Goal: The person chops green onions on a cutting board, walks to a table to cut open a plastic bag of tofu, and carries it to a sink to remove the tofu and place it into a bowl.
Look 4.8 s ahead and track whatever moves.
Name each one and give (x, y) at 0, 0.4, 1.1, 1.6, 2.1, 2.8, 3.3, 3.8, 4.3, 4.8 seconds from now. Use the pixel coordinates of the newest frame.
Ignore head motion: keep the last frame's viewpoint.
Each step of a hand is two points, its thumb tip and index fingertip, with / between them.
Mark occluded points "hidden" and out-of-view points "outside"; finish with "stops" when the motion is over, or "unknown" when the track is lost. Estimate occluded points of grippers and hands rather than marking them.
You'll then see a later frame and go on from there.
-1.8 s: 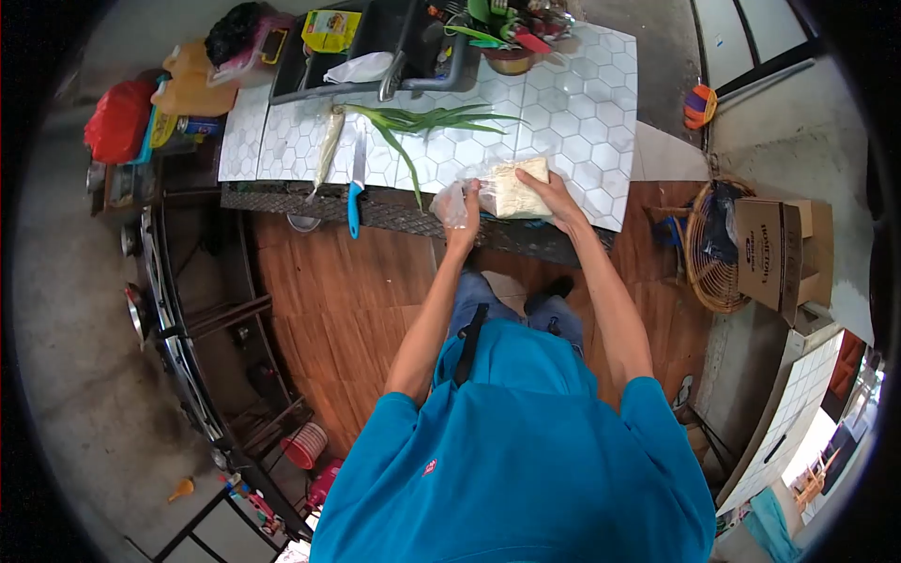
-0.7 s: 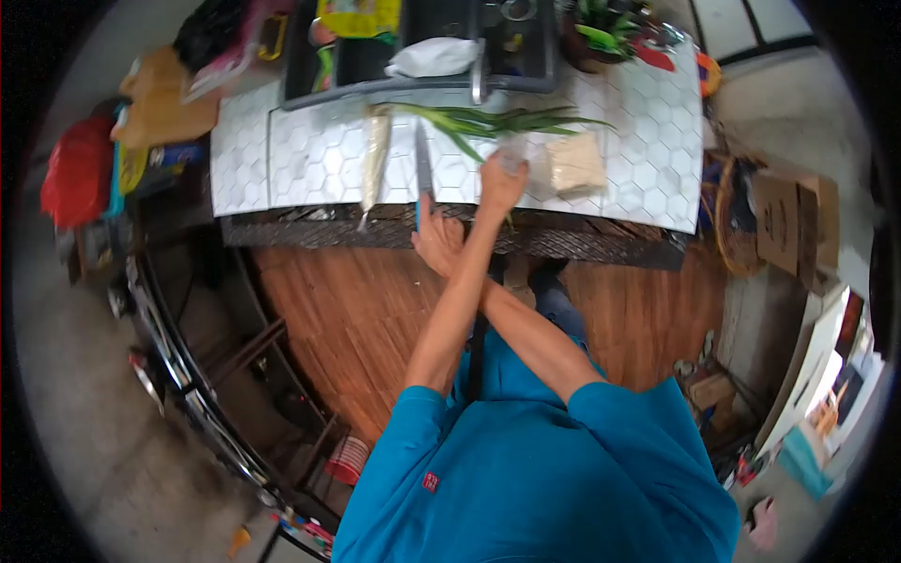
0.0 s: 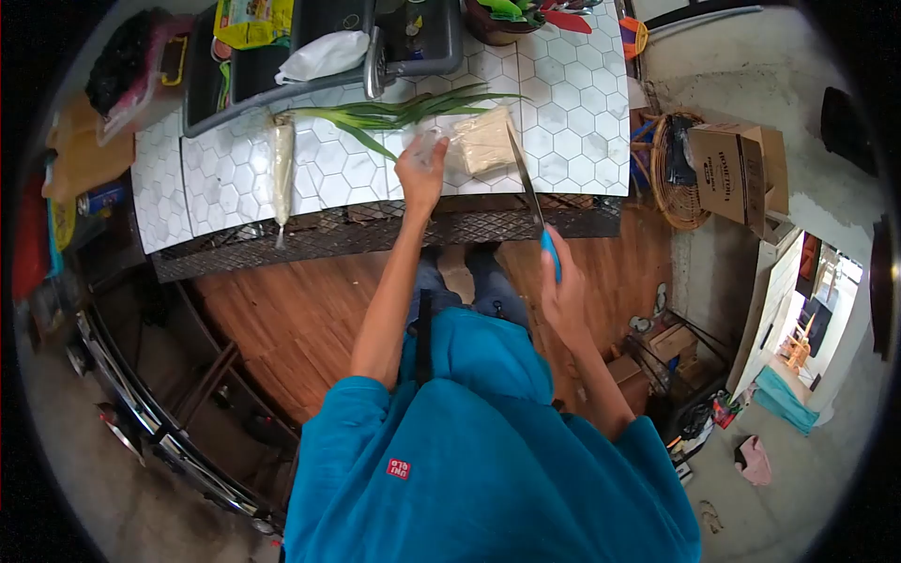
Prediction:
kitchen knife with blue handle: (532, 197) (517, 167) (515, 165) (513, 163) (513, 164) (511, 164) (509, 162) (504, 164) stops
right hand: (544, 257)/(545, 233) (530, 204)/(528, 185) (530, 204)/(529, 183) (528, 207)/(528, 184) (526, 207)/(526, 185) (525, 205)/(525, 184) (520, 203)/(519, 186) (514, 203)/(515, 183) stops

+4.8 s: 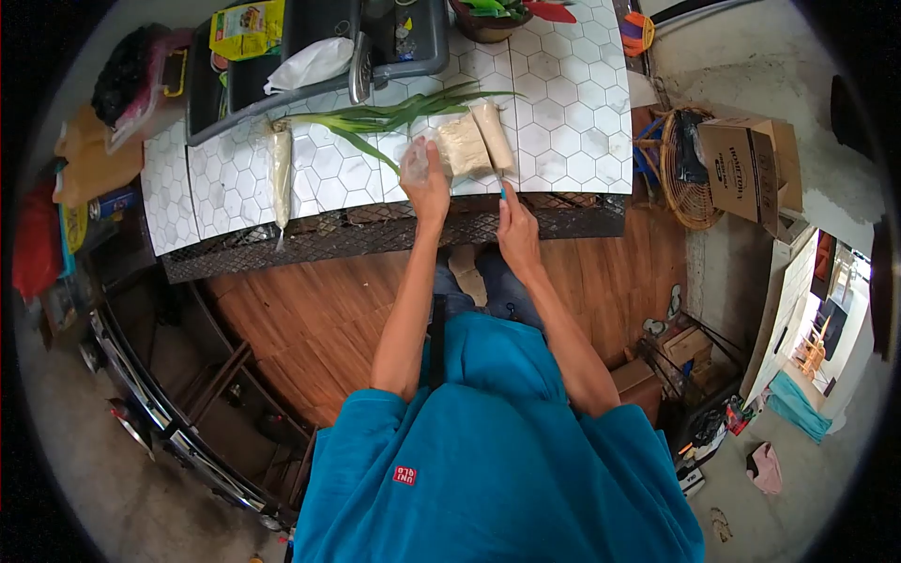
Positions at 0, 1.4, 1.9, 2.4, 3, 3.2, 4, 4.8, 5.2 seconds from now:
tofu in clear plastic bag: (470, 142) (473, 141) (477, 139) (475, 144) (474, 156) (476, 159) (718, 144) (774, 44) hidden
kitchen knife with blue handle: (496, 167) (548, 124) (548, 124) (548, 124) (548, 124) (548, 124) (548, 124) (548, 124) hidden
left hand: (431, 144)/(419, 139) (446, 135)/(440, 142) (459, 129)/(439, 128) (465, 134)/(445, 132) (473, 144)/(454, 123) (480, 142)/(462, 123) (742, 121)/(715, 93) unknown
right hand: (503, 203)/(506, 183) (501, 140)/(509, 126) (496, 139)/(509, 124) (485, 145)/(501, 127) (481, 152)/(493, 135) (492, 147)/(492, 140) (747, 147)/(718, 126) (791, 53)/(771, 34) unknown

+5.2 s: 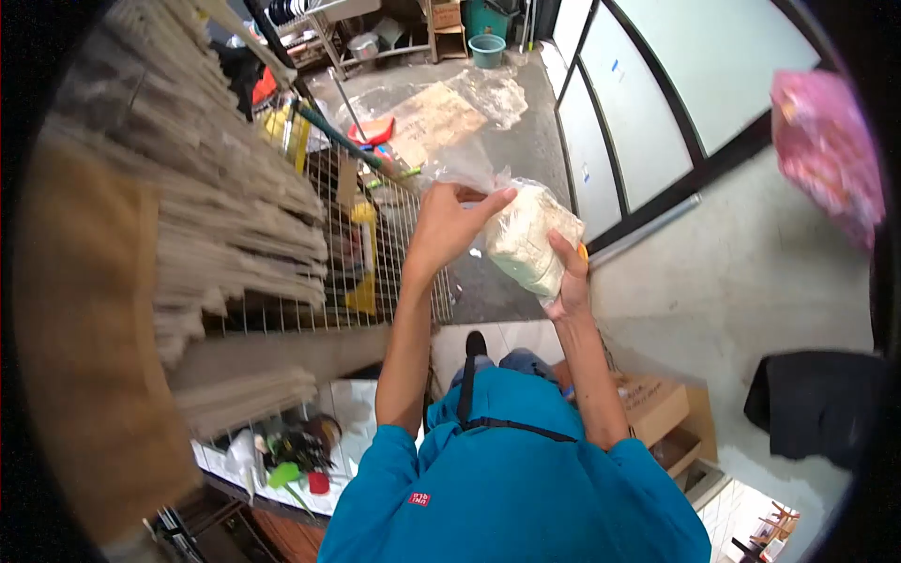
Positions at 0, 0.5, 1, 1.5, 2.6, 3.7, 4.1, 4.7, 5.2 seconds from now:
tofu in clear plastic bag: (529, 236) (476, 18) outside outside outside outside outside outside outside
left hand: (510, 193)/(498, 191) outside outside outside outside outside outside outside outside
right hand: (553, 234)/(537, 213) (491, 17)/(477, 21) outside outside outside outside outside outside outside

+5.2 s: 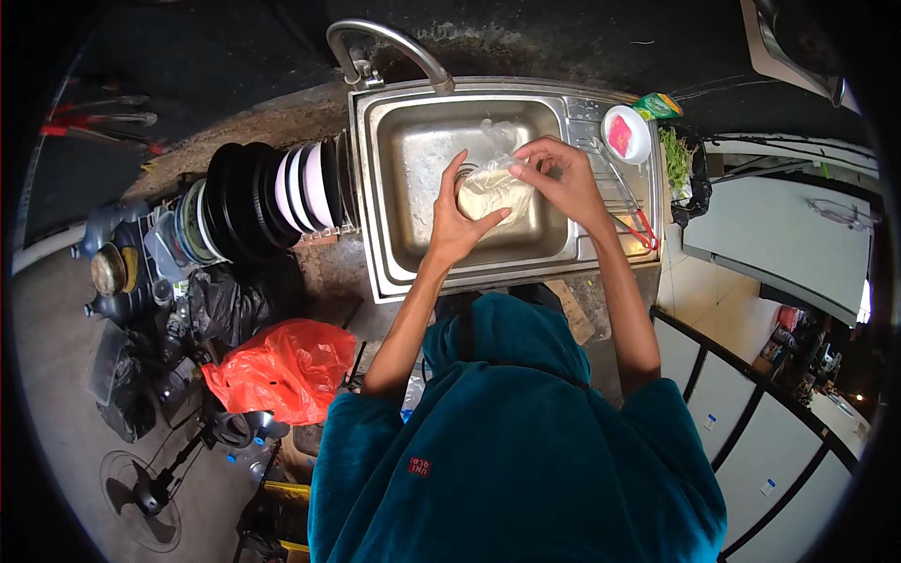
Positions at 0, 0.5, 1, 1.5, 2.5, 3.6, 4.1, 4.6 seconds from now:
tofu in clear plastic bag: (493, 194) (484, 205) (479, 209) (473, 192) (481, 193) (458, 183) (472, 199) (466, 196)
left hand: (510, 213)/(467, 152) (496, 226)/(458, 163) (492, 230)/(467, 168) (463, 180)/(460, 164) (471, 195)/(469, 193) (448, 169)/(445, 174) (445, 177)/(447, 183) (461, 195)/(458, 199)
right hand: (519, 161)/(522, 157) (500, 168)/(493, 153) (481, 190)/(491, 194) (476, 184)/(479, 179) (501, 185)/(497, 172) (459, 207)/(466, 197) (487, 228)/(490, 218) (477, 173)/(481, 163)

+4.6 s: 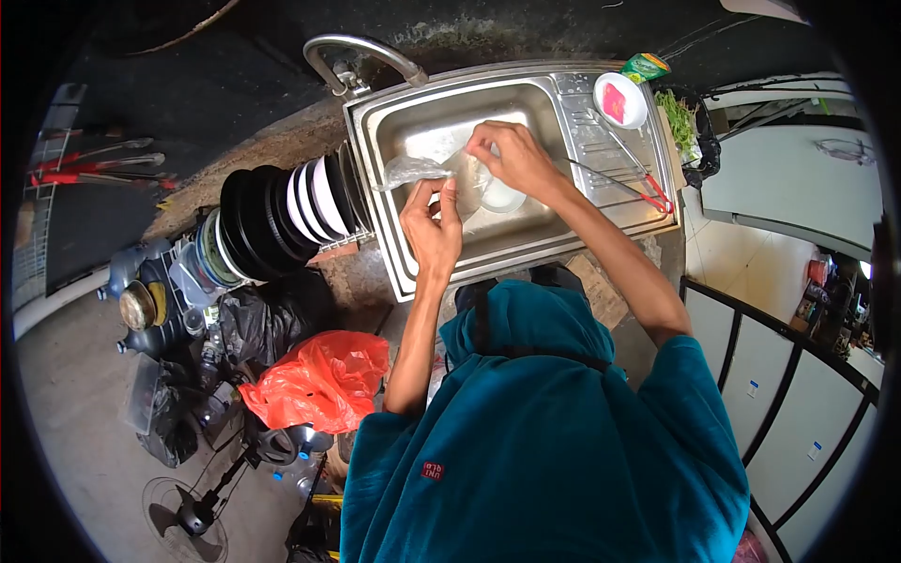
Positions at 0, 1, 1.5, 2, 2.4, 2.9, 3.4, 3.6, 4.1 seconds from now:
tofu in clear plastic bag: (462, 180) (488, 190) (472, 215) (461, 183) (474, 178) (469, 155) (459, 156) (458, 203) (453, 181)
left hand: (454, 179)/(454, 184) (479, 208)/(479, 211) (401, 170)/(450, 170) (419, 164)/(449, 151) (416, 149)/(451, 144) (460, 171)/(450, 148) (387, 175)/(433, 150) (403, 177)/(465, 177) (427, 192)/(405, 148)
right hand: (470, 157)/(472, 148) (501, 170)/(465, 171) (466, 162)/(455, 170) (483, 174)/(460, 126) (497, 197)/(463, 149) (488, 169)/(497, 139) (473, 175)/(476, 132) (476, 211)/(450, 159) (524, 156)/(508, 124)

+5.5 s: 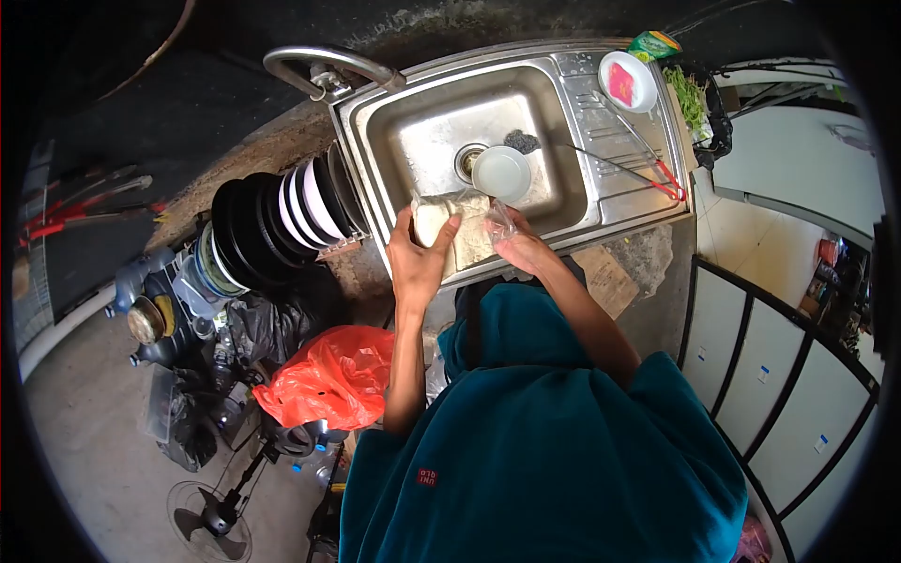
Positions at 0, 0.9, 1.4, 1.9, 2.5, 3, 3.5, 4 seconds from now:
tofu in clear plastic bag: (456, 229) (464, 206) (443, 194) (468, 175) (481, 174) (469, 181) (460, 220) (458, 205)
left hand: (457, 219)/(431, 213) (467, 203)/(434, 180) (419, 188)/(388, 155) (459, 167)/(401, 128) (466, 158)/(415, 122) (452, 169)/(389, 132) (436, 199)/(427, 193) (449, 181)/(417, 171)
right hand: (482, 224)/(473, 197) (495, 205)/(491, 161) (474, 205)/(496, 118) (496, 163)/(483, 104) (501, 176)/(498, 109) (493, 188)/(507, 116) (470, 208)/(476, 144) (479, 206)/(484, 147)

